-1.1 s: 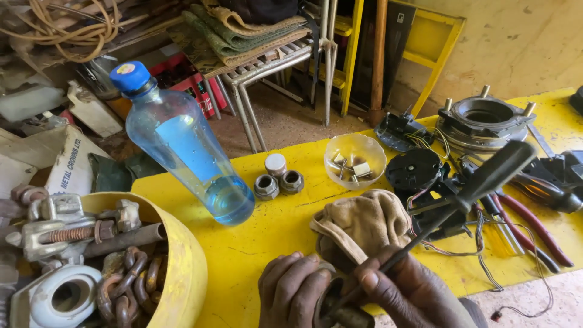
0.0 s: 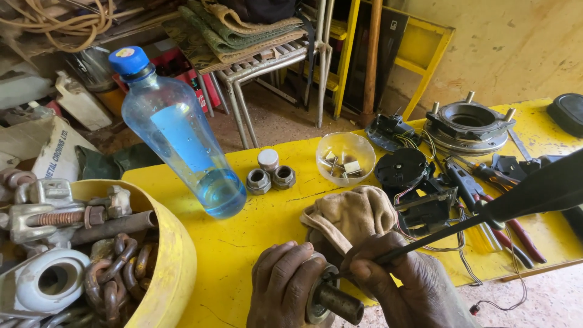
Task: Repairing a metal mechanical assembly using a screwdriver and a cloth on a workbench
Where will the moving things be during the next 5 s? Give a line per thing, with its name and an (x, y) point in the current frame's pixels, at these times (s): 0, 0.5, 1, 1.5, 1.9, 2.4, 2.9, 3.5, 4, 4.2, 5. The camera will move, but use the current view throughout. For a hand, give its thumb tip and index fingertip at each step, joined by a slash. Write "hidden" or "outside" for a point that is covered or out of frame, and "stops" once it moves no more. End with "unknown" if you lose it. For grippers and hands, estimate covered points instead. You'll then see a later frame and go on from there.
long black-handled screwdriver: (472, 222) (457, 200) (449, 188) (437, 183) (463, 200) (455, 200) (495, 203) (457, 217) (466, 214) (477, 202) (527, 209)
cylindrical metal assembly with shaft: (317, 292) (323, 292) (322, 292) (320, 293) (322, 283) (327, 286) stops
left hand: (320, 286)/(321, 259) (329, 282)/(323, 257) (329, 280)/(326, 257) (323, 288)/(325, 258) (326, 305)/(331, 255) (322, 314)/(339, 260) (325, 312)/(342, 259) (325, 311)/(339, 258) (329, 310)/(341, 257) (327, 308)/(341, 258) (332, 299)/(331, 257)
right hand: (360, 264)/(353, 264) (366, 256)/(361, 239) (365, 249)/(354, 254) (365, 250)/(355, 258) (390, 231)/(382, 245) (371, 251)/(361, 250) (404, 231)/(395, 242) (382, 232)/(371, 252) (387, 227)/(381, 247) (374, 248)/(374, 257) (452, 212)/(436, 221)

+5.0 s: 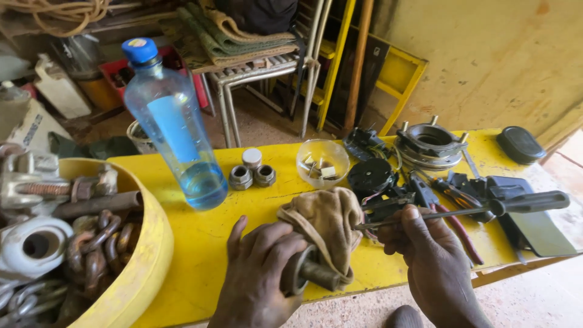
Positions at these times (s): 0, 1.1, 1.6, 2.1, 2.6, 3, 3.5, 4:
long black-handled screwdriver: (466, 211) (550, 230) (515, 231) (504, 228) (488, 226) (480, 227) (460, 232) (433, 228)
cylindrical metal assembly with shaft: (296, 269) (254, 236) (264, 246) (270, 256) (234, 232) (228, 237) (227, 247) (227, 247)
left hand: (299, 285)/(301, 243) (272, 261)/(244, 203) (280, 261)/(259, 215) (282, 266)/(260, 223) (266, 230)/(204, 215) (250, 257)/(205, 223) (307, 259)/(317, 235) (331, 258)/(338, 235)
right hand: (408, 212)/(395, 219) (457, 223)/(440, 231) (443, 225)/(431, 246) (432, 225)/(421, 241) (419, 225)/(411, 248) (403, 228)/(397, 253) (379, 233)/(370, 243) (351, 242)/(342, 250)

